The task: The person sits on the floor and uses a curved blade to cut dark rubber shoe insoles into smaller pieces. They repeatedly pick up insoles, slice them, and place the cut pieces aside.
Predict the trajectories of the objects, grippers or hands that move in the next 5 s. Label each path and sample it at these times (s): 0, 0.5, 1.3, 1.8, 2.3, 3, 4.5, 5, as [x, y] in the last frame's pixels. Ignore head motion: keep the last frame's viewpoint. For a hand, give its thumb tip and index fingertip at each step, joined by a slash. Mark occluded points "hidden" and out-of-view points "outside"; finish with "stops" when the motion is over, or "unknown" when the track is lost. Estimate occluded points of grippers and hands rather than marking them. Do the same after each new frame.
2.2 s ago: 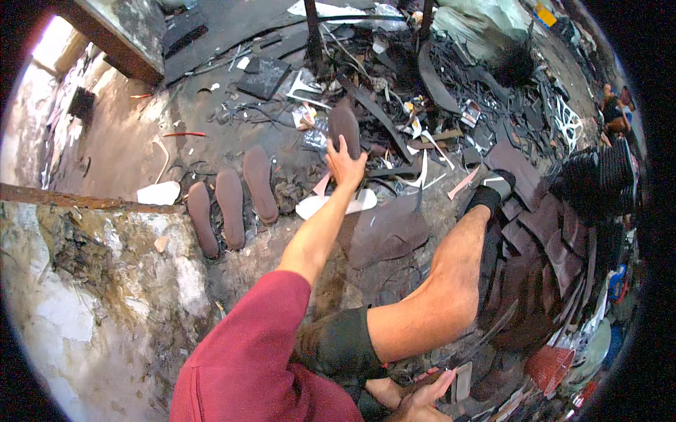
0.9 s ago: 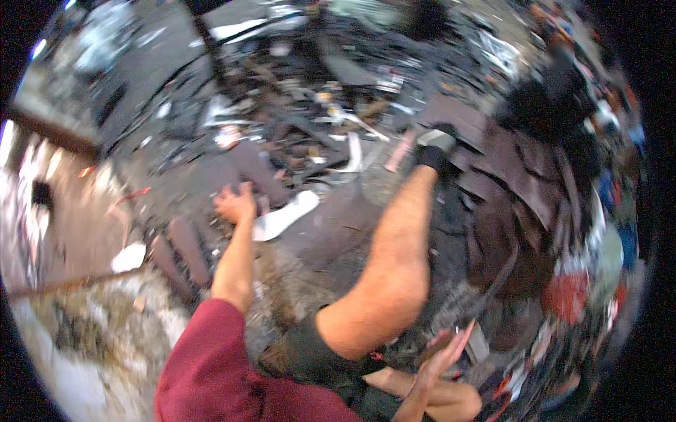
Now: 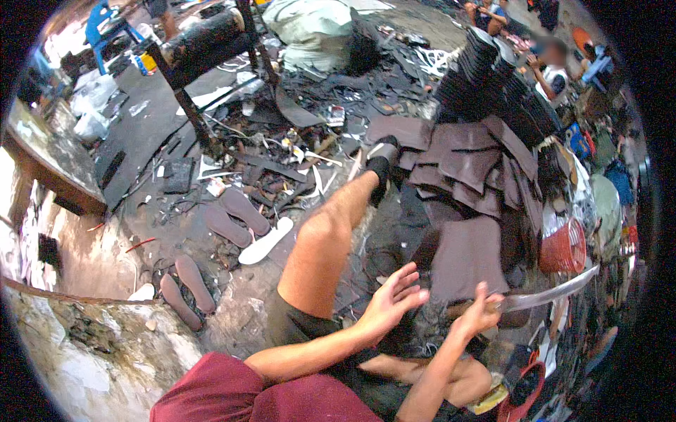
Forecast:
curved knife with wooden handle: [528, 301] [466, 319] [489, 324] [391, 342] [377, 275] hidden [414, 252] [379, 318]
grey and brown insole with white marks: [454, 262] [399, 244] [379, 250] [376, 253] [375, 254] [373, 293] [364, 271] [378, 279]
grey and brown rubber insole: [486, 258] [434, 255] [419, 250] [419, 254] [416, 261] [431, 308] [442, 370] [416, 390]
left hand: [423, 292]/[412, 267] [403, 277]/[397, 261] [394, 268]/[377, 249] [389, 263]/[381, 251] [382, 271]/[375, 255] [374, 304]/[365, 272] [371, 298]/[377, 274] [388, 279]/[390, 273]
right hand: [482, 285]/[491, 289] [436, 366]/[450, 358] [434, 365]/[444, 353] [395, 386]/[403, 373] [378, 330]/[381, 317] [396, 306]/[409, 284] [423, 338]/[426, 314] [407, 392]/[410, 374]

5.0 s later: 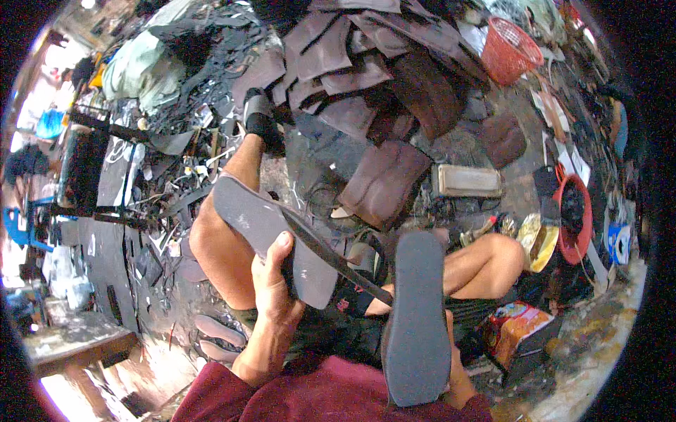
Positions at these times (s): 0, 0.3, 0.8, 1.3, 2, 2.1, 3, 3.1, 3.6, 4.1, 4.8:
curved knife with wooden handle: [336, 262] [276, 238] [221, 258] [278, 277] [363, 265] [361, 269] [348, 141] [299, 147] [436, 148] [434, 212] [421, 300]
grey and brown insole with white marks: [275, 241] [280, 258] [285, 309] [275, 324] [243, 221] [250, 225] [185, 237] [215, 214] [168, 242] [196, 245] [196, 245]
grey and brown rubber insole: [417, 316] [365, 271] [350, 201] [350, 201] [350, 201] [350, 201] hidden hidden hidden [404, 163] [277, 244]
left hand: [279, 236]/[290, 224] [299, 272]/[292, 255] [233, 253]/[250, 241] [265, 282]/[273, 272] [267, 221]/[279, 212] [272, 227]/[285, 217] [223, 274]/[190, 245] [228, 270]/[238, 226] [195, 231]/[174, 249] [216, 222]/[202, 228] [263, 258]/[266, 242]
right hand: [419, 317]/[415, 293] [379, 280]/[368, 269] [303, 291]/[289, 268] [351, 297]/[332, 275] [395, 310]/[395, 287] [392, 313]/[391, 291] [335, 223]/[340, 203] [298, 246]/[301, 220] [406, 184]/[413, 180] [400, 209]/[420, 193] [422, 312]/[417, 290]

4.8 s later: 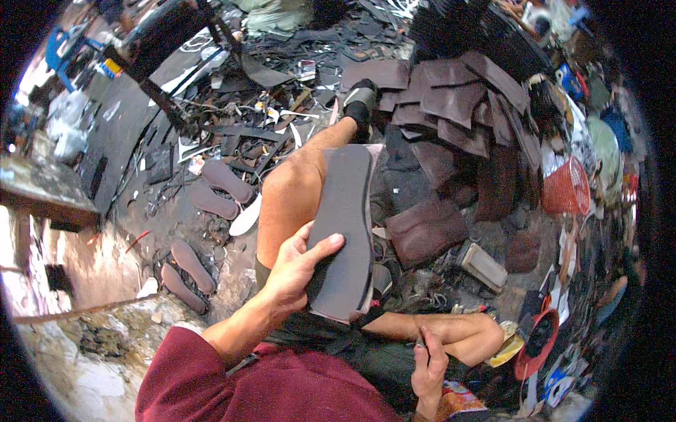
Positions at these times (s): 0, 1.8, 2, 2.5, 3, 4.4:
curved knife with wooden handle: [420, 338] [321, 281] [312, 251] [419, 232] [408, 292] [336, 271]
grey and brown rubber insole: [344, 230] [308, 304] [311, 306] [346, 307] [382, 209] [311, 294]
left hand: [340, 237]/[338, 223] [308, 251]/[316, 247] [319, 265]/[322, 261] [332, 269]/[355, 257] [403, 226]/[409, 226] [316, 241]/[324, 239]
right hand: [416, 348]/[422, 328] [356, 320]/[359, 297] [371, 302]/[369, 275] [433, 272]/[423, 259] [412, 338]/[420, 321] [366, 316]/[371, 293]

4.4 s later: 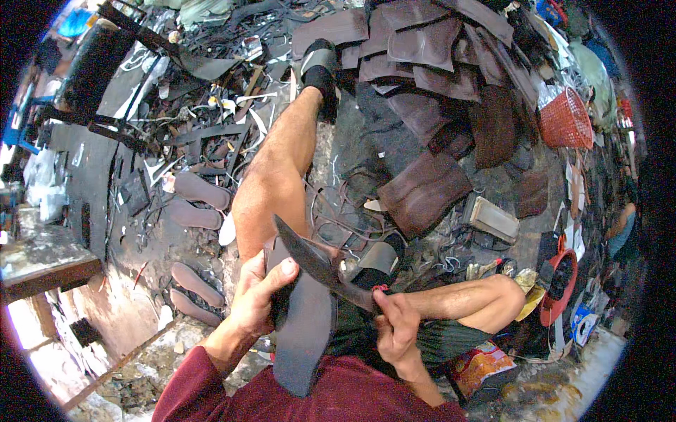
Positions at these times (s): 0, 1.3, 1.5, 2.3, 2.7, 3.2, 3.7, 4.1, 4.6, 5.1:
curved knife with wooden handle: [330, 274] [376, 208] [390, 187] [527, 195] [415, 243] [379, 273] [427, 205] [506, 161] [478, 175] [499, 196]
grey and brown rubber insole: [304, 316] [361, 333] [337, 258] [336, 219] [345, 207] [325, 232] [301, 271] [391, 209] [177, 228] [192, 215]
grey and brown rubber insole: [416, 181] [416, 181] [416, 181] [416, 181] [416, 181] [416, 181] [416, 181] [422, 186] [431, 192] [440, 199]
grey and brown rubber insole: [434, 205] [434, 205] [434, 205] [434, 205] [434, 205] [434, 205] [434, 205] [443, 201] [453, 197] [464, 193]
left hand: [291, 265]/[303, 251] [305, 279]/[346, 281] [351, 322]/[382, 253] [411, 259]/[384, 235] [368, 217]/[367, 203] [335, 249]/[342, 244] [354, 293]/[351, 259] [391, 302]/[335, 231] [199, 221]/[181, 242] [262, 248]/[240, 232]
right hand: [372, 314]/[373, 293] [434, 283]/[423, 249] [445, 305]/[450, 267] [436, 248]/[455, 229] [427, 314]/[436, 281] [421, 326]/[425, 304] [422, 253]/[428, 215] [426, 197]/[445, 170] [454, 183]/[454, 183] [453, 199]/[464, 204]

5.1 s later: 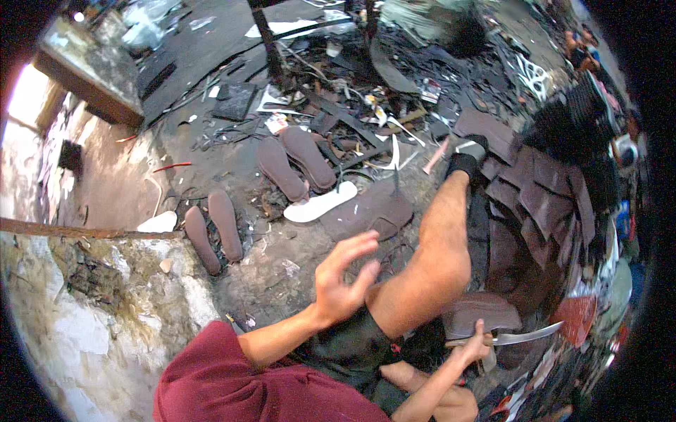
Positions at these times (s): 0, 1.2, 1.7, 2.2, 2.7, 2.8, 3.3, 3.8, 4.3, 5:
curved knife with wooden handle: [509, 339] [436, 285] [450, 225] [377, 321] [389, 283] [386, 286] [417, 293] [513, 296] [449, 339] [485, 246]
grey and brown rubber insole: [477, 314] [412, 269] [401, 291] [355, 340] [353, 342] [355, 340] [356, 348] [454, 248] [438, 274] [413, 285]
grey and brown rubber insole: [488, 321] [437, 280] [420, 305] [394, 347] [423, 369] [427, 367] [426, 289] stops
left hand: [375, 267]/[373, 243] [443, 304]/[436, 271] [428, 335]/[427, 294] [420, 304]/[424, 292] [413, 322]/[413, 315] [416, 323]/[417, 309] [418, 334]/[421, 319] [494, 304]/[481, 274] [465, 315]/[464, 315] [442, 346]/[432, 327]
right hand: [480, 320]/[483, 328] [408, 358]/[424, 348] [419, 322]/[433, 309] [381, 377]/[398, 366] [429, 356]/[443, 332] [431, 350]/[441, 325] [454, 333]/[453, 302] [483, 362]/[493, 335] [427, 390]/[443, 377] [457, 308]/[482, 292]

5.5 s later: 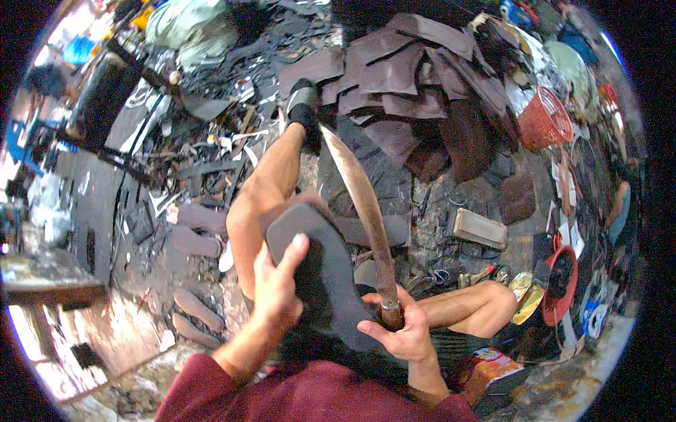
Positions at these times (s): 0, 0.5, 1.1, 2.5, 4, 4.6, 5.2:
curved knife with wooden handle: [375, 234] [341, 306] [277, 259] [430, 207] [422, 190] [504, 198] [439, 223]
grey and brown rubber insole: [322, 276] [296, 314] [288, 315] [340, 290] [187, 282] [204, 159] [168, 176]
grey and brown rubber insole: [372, 230] [372, 230] [372, 230] [372, 230] hidden [428, 222] [347, 283]
left hand: [307, 240]/[304, 229] [289, 267]/[297, 256] [307, 298]/[308, 277] [353, 298]/[361, 285] [207, 284]/[192, 283] [233, 148]/[217, 154] [356, 259]/[345, 201]
right hand: [364, 323]/[382, 274] [373, 339]/[372, 322] [345, 262]/[318, 235] [398, 280]/[403, 239] [391, 234]/[402, 230] [469, 233]/[473, 230] [482, 233]/[482, 216]

